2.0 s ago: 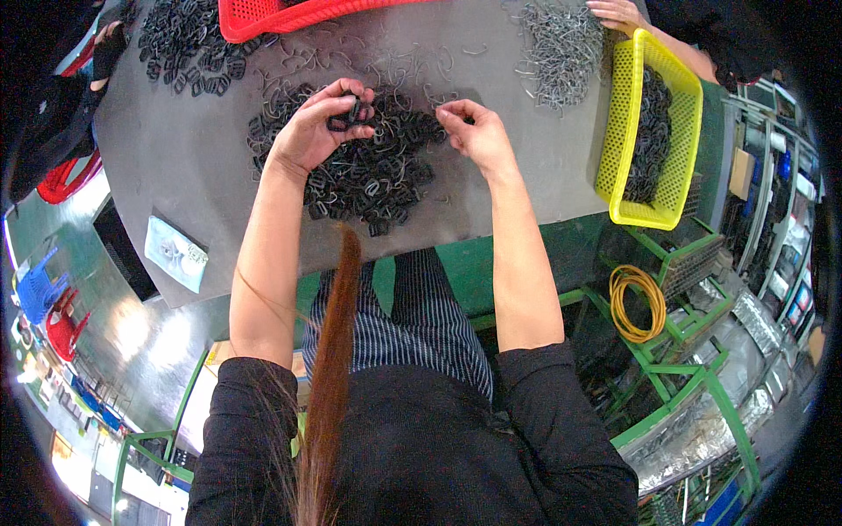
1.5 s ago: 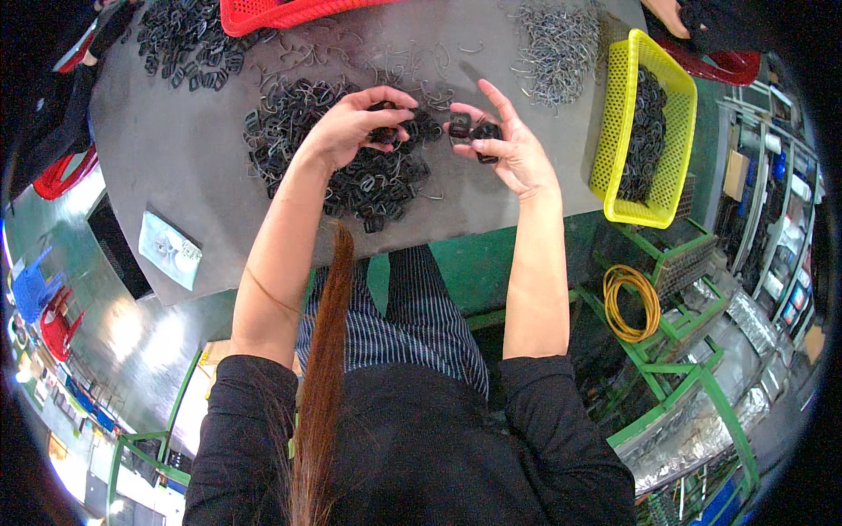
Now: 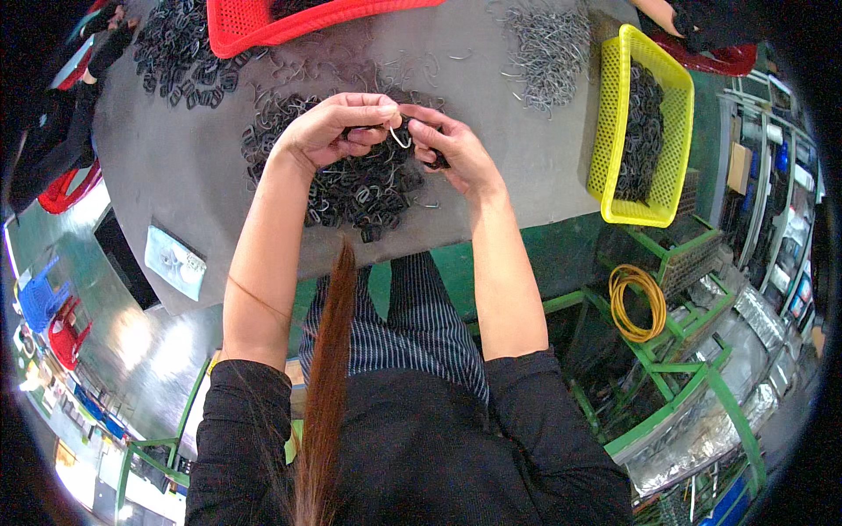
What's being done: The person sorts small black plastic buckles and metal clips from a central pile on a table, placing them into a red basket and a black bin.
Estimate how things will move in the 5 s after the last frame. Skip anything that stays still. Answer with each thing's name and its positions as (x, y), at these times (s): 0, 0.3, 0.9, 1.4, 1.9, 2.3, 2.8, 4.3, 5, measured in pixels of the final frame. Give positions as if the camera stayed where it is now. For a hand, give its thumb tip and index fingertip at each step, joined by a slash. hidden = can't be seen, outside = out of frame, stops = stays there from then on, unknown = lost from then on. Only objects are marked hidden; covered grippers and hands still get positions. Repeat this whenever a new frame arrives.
handful of black plastic buckles: (435, 156) (424, 147) (437, 124) hidden hidden hidden hidden hidden hidden
bent metal clip: (399, 139) (398, 124) (398, 98) hidden hidden hidden hidden hidden hidden
handful of black plastic buckles: hidden hidden hidden hidden hidden (481, 124) (475, 133) (433, 120) (440, 92)
handful of black plastic buckles: hidden hidden hidden hidden hidden hidden hidden (303, 128) (331, 127)
left hand: (391, 107)/(392, 118) (377, 106)/(393, 111) (384, 107)/(389, 114) outside (376, 121)/(386, 105) (377, 104)/(374, 90) (389, 110)/(376, 97) (323, 99)/(327, 103) (354, 130)/(345, 120)
right hand: (414, 127)/(407, 121) (403, 124)/(402, 128) (411, 119)/(418, 111) outside (408, 142)/(405, 122) (476, 126)/(479, 119) (474, 118)/(467, 111) (431, 100)/(430, 98) (432, 105)/(438, 89)

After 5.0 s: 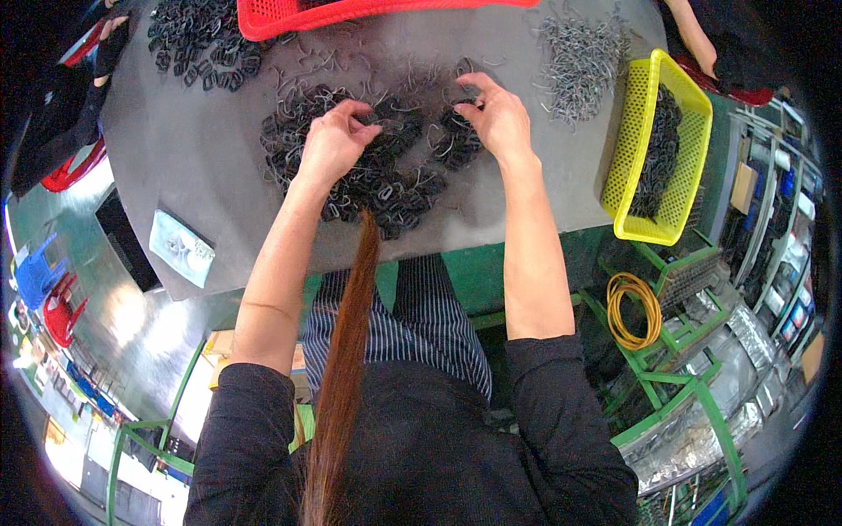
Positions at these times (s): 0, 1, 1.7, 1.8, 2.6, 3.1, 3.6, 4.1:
handful of black plastic buckles: (471, 96) (501, 136) hidden hidden hidden hidden hidden hidden
handful of black plastic buckles: hidden hidden hidden hidden (408, 121) (432, 104) (443, 95) (402, 107)
handful of black plastic buckles: hidden hidden hidden hidden (517, 165) (496, 121) (548, 181) hidden
left hand: (382, 126)/(373, 115) (437, 128)/(412, 116) (444, 81)/(422, 78) (448, 100)/(425, 90) (434, 99)/(431, 107) (438, 96)/(450, 78) (458, 97)/(457, 90) (417, 85)/(425, 90)
right hand: (462, 108)/(469, 92) (504, 135)/(511, 140) (501, 89)/(513, 75) (493, 110)/(507, 94) (522, 159)/(524, 157) (488, 128)/(503, 118) (539, 159)/(543, 157) (517, 148)/(525, 155)

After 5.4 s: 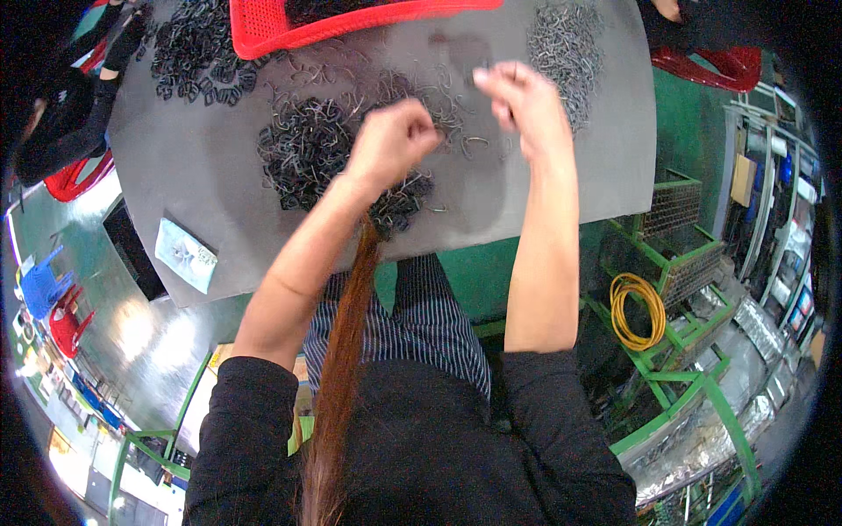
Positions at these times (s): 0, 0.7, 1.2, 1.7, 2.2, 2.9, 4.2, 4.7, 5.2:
pile of black buckles and metal clips: (335, 160) (350, 166) (351, 177) stops
handful of black plastic buckles: hidden hidden (461, 140) hidden hidden hidden hidden (428, 151) (434, 135)
left hand: (434, 130)/(422, 122) (371, 150)/(353, 106) (373, 132)/(370, 121) (345, 121)/(346, 114) (328, 108)/(326, 120) (337, 130)/(332, 132) (299, 116)/(300, 117) (321, 130)/(318, 134) (350, 120)/(335, 117)
right hand: (475, 75)/(483, 81) (379, 128)/(375, 110) (462, 137)/(460, 128) (412, 158)/(426, 162) (398, 146)/(412, 152) (410, 132)/(423, 128) (358, 137)/(365, 124) (408, 136)/(410, 132) (405, 141)/(413, 138)

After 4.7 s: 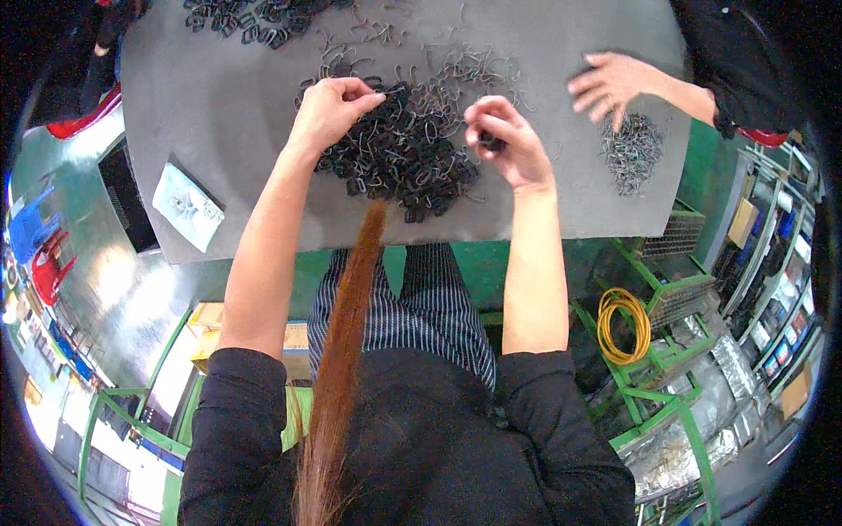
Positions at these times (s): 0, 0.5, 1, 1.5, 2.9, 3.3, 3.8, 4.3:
handful of black plastic buckles: (489, 139) (492, 124) (507, 163) (496, 161) (523, 204) (526, 190) (530, 174) hidden
handful of black plastic buckles: hidden hidden hidden (389, 111) (408, 125) (439, 141) hidden hidden
left hand: (376, 92)/(368, 95) (405, 88)/(386, 82) (386, 95)/(377, 96) (398, 113)/(387, 107) (430, 105)/(439, 105) (470, 117)/(478, 126) (463, 141)/(447, 120) (458, 149)/(443, 142)
right hand: (474, 119)/(473, 115) (461, 123)/(468, 121) (492, 145)/(500, 151) (481, 138)/(483, 138) (512, 176)/(508, 167) (561, 154)/(586, 140) (517, 162)/(522, 162) (509, 144)/(514, 148)

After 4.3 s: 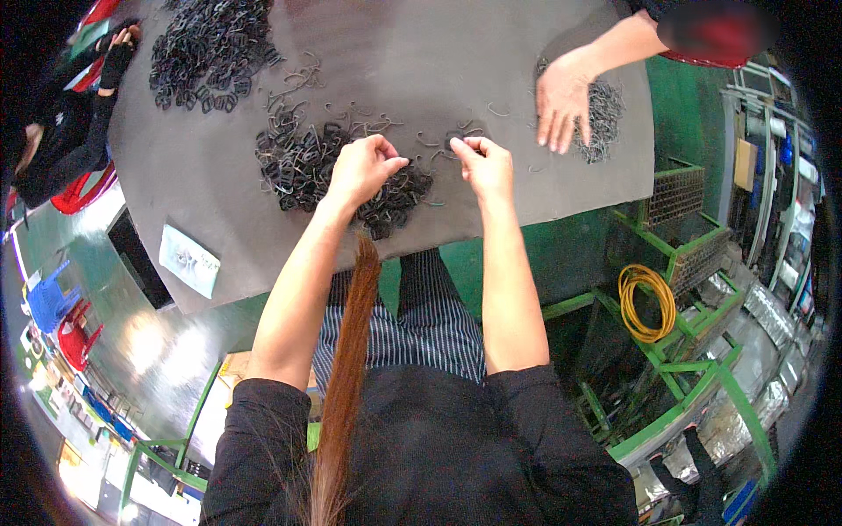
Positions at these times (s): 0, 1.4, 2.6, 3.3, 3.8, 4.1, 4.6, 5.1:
pile of black buckles and metal clips: (335, 175) (335, 175) (382, 97) (424, 82) stops
handful of black plastic buckles: hidden hidden hidden (389, 49) (437, 6) (418, 15) (376, 39) (406, 29)
handful of black plastic buckles: hidden hidden hidden (478, 71) (475, 47) (473, 36) (454, 30) (483, 71)
right hand: (454, 143)/(462, 145) outside (355, 223)/(333, 207) (474, 52)/(474, 46) (463, 84)/(455, 69) (473, 38)/(474, 30) (446, 35)/(467, 35) (482, 69)/(490, 75)

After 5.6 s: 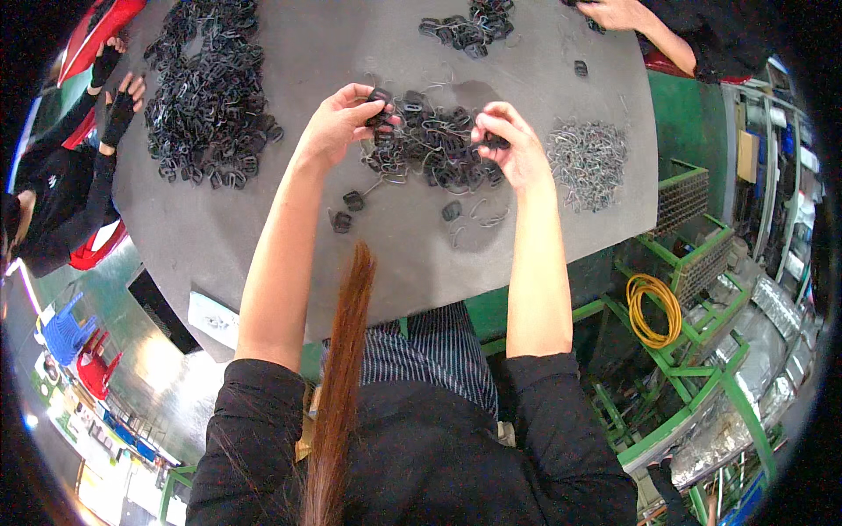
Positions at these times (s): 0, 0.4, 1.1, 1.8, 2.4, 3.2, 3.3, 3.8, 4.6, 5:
handful of black plastic buckles: (379, 116) (357, 116) (320, 118) (316, 225) (337, 219) (400, 213) (402, 213) (427, 230) hidden hidden
handful of black plastic buckles: (495, 139) (491, 150) (497, 168) (516, 228) (506, 218) (500, 183) (500, 181) (497, 162) (507, 135) (529, 188)
left hand: (379, 94)/(378, 94) (412, 92)/(396, 87) (324, 122)/(326, 105) (335, 221)/(333, 218) (348, 214)/(335, 212) (421, 207)/(415, 211) (429, 208)/(418, 211) (451, 212)/(450, 214) (491, 148)/(482, 126) (458, 163)/(446, 149)
right hand: (482, 118)/(486, 120) (471, 125)/(479, 128) (477, 141)/(481, 151) (504, 208)/(514, 215) (500, 210)/(512, 219) (454, 204)/(468, 195) (448, 202)/(466, 192) (496, 170)/(508, 164) (495, 144)/(506, 132) (514, 170)/(510, 168)

